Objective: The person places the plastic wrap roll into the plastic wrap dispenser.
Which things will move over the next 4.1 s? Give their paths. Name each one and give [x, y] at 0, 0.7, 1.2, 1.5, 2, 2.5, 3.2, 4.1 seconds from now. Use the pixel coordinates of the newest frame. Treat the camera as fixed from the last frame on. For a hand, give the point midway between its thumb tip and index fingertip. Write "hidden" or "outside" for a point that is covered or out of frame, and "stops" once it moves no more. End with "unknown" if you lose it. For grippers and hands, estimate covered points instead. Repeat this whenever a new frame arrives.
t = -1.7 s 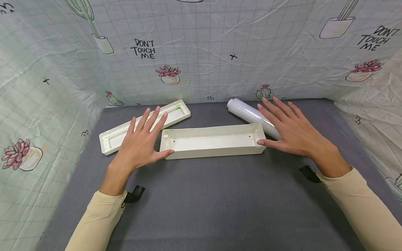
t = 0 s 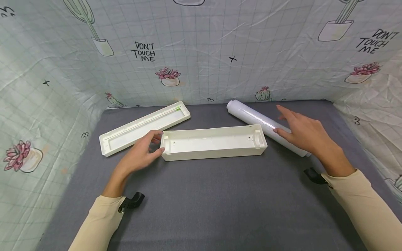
plastic wrap roll: [266, 127] [266, 127] [266, 127] [266, 128] [268, 125] [269, 122] [273, 122] [275, 121]
right hand: [276, 119] [274, 128] [271, 129] [270, 128] [271, 124] [270, 121] stops

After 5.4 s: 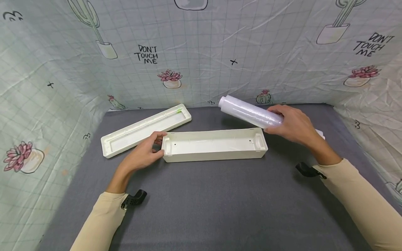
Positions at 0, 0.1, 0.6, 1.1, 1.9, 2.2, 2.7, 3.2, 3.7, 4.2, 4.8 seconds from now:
plastic wrap roll: [271, 120] [269, 120] [260, 121] [251, 122] [238, 127] [234, 130] [225, 134] [219, 136] [216, 140] [213, 141] [213, 143]
right hand: [266, 120] [265, 120] [258, 121] [248, 123] [236, 129] [232, 131] [223, 136] [217, 138] [214, 141] [210, 141] [211, 143]

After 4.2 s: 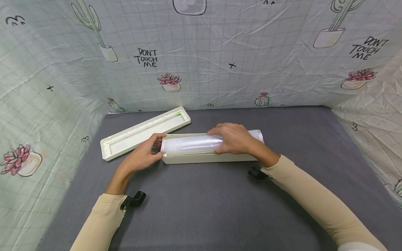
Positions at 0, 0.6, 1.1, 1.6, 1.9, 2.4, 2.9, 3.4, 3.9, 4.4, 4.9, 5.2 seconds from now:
left hand: [164, 144] [163, 144] [163, 144] [163, 144] [163, 145] [163, 144] [163, 144] [163, 144] [163, 144] [160, 137] [150, 126] [145, 122]
right hand: [209, 144] [210, 145] [210, 145] [219, 144] [231, 139] [247, 130] [260, 130] [260, 133] stops

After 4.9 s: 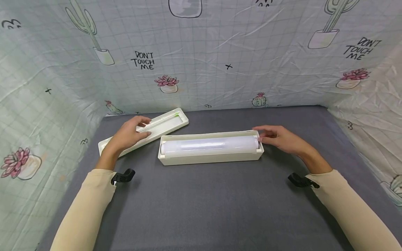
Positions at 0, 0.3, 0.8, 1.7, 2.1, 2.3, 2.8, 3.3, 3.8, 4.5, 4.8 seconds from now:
white dispenser lid with green label: [144, 135] [144, 135] [144, 135] [144, 134] [144, 134] [144, 135] [145, 135] [147, 135] [155, 127] [167, 121] [173, 122]
left hand: [148, 127] [143, 124] [139, 125] [136, 131] [136, 131] [135, 131] [135, 131] [138, 128] [143, 120] [156, 113] [161, 113]
right hand: [255, 134] [255, 134] [256, 134] [255, 134] [256, 134] [255, 134] [255, 135] [255, 134] [255, 134] [245, 121] [239, 119]

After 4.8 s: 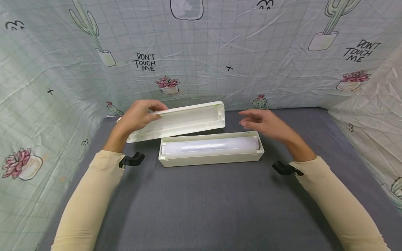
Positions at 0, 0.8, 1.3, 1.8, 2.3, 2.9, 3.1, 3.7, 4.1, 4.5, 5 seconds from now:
white dispenser lid with green label: [174, 122] [188, 121] [195, 122] [204, 120] [209, 119] [209, 118] [208, 118] [208, 118] [211, 118] [212, 120] [212, 122]
left hand: [163, 114] [176, 113] [183, 114] [183, 112] [166, 112] [160, 122] [157, 123] [158, 119] [161, 125] stops
right hand: [240, 120] [235, 113] [239, 115] [247, 114] [254, 114] [255, 112] [254, 112] [255, 114] [256, 114] [257, 112] [254, 115]

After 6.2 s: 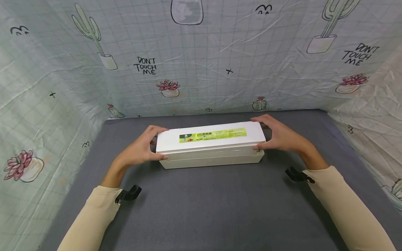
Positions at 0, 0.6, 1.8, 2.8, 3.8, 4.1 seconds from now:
white dispenser lid with green label: [211, 137] [212, 145] stops
right hand: [252, 133] [252, 145] stops

